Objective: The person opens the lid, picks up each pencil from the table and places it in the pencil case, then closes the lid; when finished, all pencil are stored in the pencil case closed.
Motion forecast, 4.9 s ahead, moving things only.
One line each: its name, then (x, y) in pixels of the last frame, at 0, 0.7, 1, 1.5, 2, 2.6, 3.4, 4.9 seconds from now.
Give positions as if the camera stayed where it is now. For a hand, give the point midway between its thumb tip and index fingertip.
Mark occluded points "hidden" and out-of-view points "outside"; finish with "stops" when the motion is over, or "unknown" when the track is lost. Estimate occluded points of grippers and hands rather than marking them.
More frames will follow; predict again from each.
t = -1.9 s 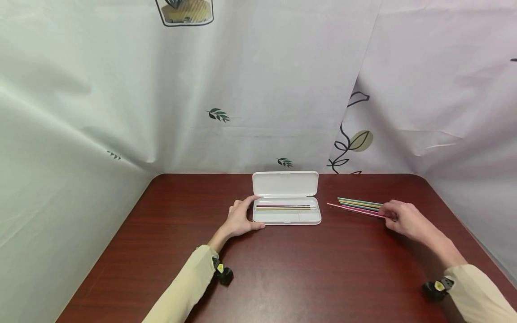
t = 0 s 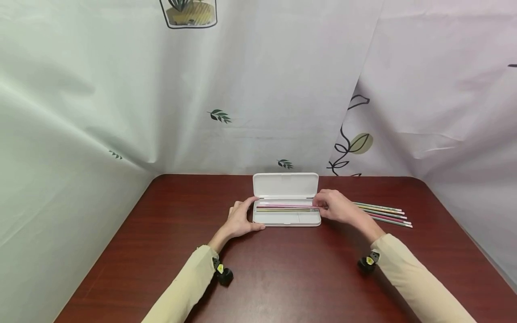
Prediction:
right hand: (316, 210) (307, 210) (322, 206) (372, 217) (397, 226) (400, 228) (400, 229) (390, 226)

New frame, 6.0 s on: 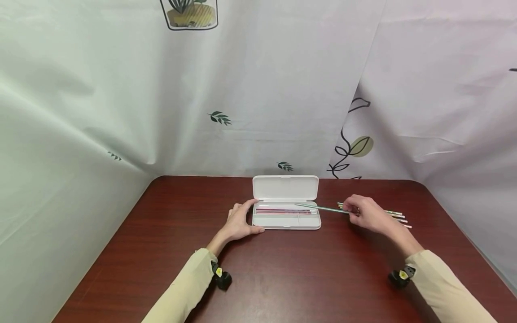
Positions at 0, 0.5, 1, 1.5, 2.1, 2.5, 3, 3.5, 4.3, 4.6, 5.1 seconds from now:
teal pencil: (326, 209) (304, 208) (288, 209) stops
right hand: (347, 215) (326, 212) (313, 211) (307, 210) (317, 207) (362, 214) (396, 226) (397, 228) (397, 229) (398, 230) (394, 227)

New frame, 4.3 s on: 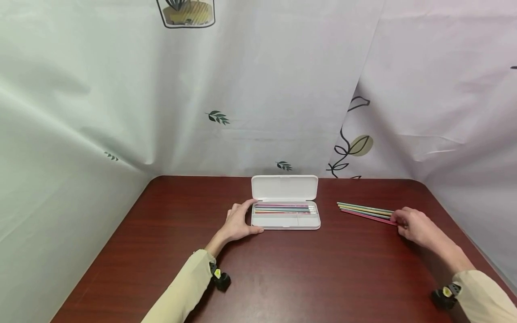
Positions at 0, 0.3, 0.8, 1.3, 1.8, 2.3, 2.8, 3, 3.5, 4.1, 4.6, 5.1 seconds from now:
red pencil: (376, 218) (376, 219) (373, 217) (360, 214) (342, 210) (321, 208) (295, 206) (290, 207) (285, 207) stops
right hand: (397, 228) (398, 230) (394, 227) (383, 222) (365, 218) (341, 214) (323, 211) (316, 211) (306, 212) (302, 212) (329, 207) (378, 216)

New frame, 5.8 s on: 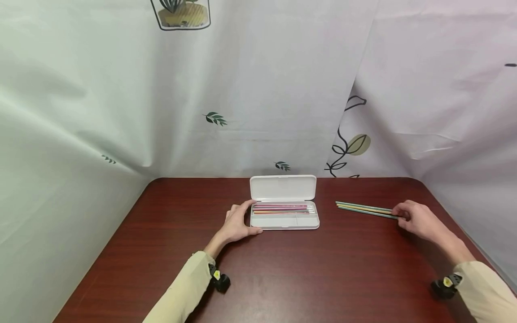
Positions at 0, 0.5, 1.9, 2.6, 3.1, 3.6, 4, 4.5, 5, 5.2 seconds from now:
light green pencil: (371, 213) (371, 212) (370, 215) (353, 208) (329, 205) (302, 208) (287, 209) (283, 209) stops
right hand: (398, 220) (398, 221) (394, 223) (377, 215) (352, 211) (325, 211) (313, 212) (304, 212) stops

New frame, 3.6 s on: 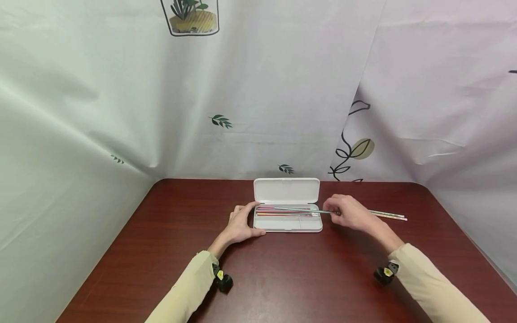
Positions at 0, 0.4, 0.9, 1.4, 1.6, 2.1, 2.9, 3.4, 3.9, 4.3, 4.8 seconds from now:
light green pencil: (305, 211) (290, 212) (286, 211) (284, 211) (284, 210) (284, 212) hidden hidden hidden hidden hidden
right hand: (329, 214) (316, 215) (307, 215) (305, 214) (306, 215) (347, 211) (393, 221) (394, 222) stops

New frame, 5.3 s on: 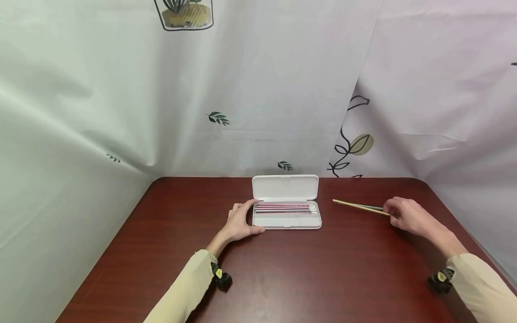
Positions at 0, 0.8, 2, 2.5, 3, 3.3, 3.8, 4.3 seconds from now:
yellow pencil: (366, 209) (338, 206) (293, 205) (285, 205) stops
right hand: (390, 217) (360, 213) (316, 208) (307, 208) (304, 207) (309, 206) (366, 203) (388, 210)

